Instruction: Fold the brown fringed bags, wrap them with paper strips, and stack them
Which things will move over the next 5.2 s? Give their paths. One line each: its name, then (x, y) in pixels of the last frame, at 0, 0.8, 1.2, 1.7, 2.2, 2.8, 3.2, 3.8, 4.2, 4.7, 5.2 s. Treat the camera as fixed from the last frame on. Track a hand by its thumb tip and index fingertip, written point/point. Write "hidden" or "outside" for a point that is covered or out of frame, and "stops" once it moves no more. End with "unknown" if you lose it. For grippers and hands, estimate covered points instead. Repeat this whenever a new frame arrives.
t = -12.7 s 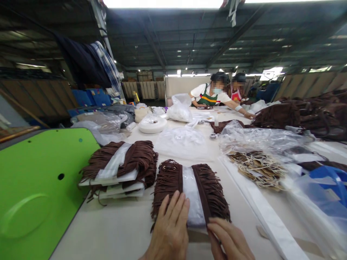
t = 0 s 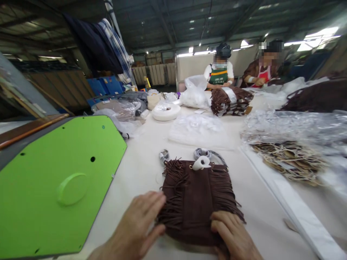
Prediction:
brown fringed bag with wrapped straps: (197, 200) (199, 180) (201, 188) (206, 185) (217, 192) (219, 192) (217, 190) (218, 188) (220, 196) (219, 191) (222, 190)
left hand: (159, 217)/(164, 195) (203, 169)/(196, 169) (197, 172)/(190, 172) (199, 171)/(193, 171) (207, 170)/(200, 171) (211, 170)/(204, 172) (183, 189)/(181, 193) (196, 184)/(190, 177) (192, 187)/(187, 183) (199, 188)/(195, 176) (194, 189)/(192, 183)
right hand: (221, 243)/(210, 232) (219, 192)/(219, 192) (229, 203)/(222, 198) (234, 192)/(230, 190) (252, 196)/(245, 194) (250, 194)/(245, 190) (245, 192)/(245, 189) (248, 192)/(243, 186) (252, 203)/(252, 198) (255, 204)/(247, 194) (252, 202)/(251, 203)

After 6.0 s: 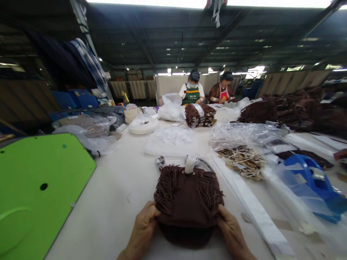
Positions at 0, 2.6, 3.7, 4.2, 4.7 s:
brown fringed bag with wrapped straps: (188, 201) (179, 201) (180, 207) stops
left hand: (160, 214)/(158, 219) (160, 214)/(155, 209) (149, 210)/(152, 203) (167, 219)/(172, 202) (147, 207)/(150, 195)
right hand: (212, 212)/(207, 211) (185, 244)/(177, 226) (182, 244)/(172, 233) (177, 243)/(170, 233) (180, 236)/(172, 232)

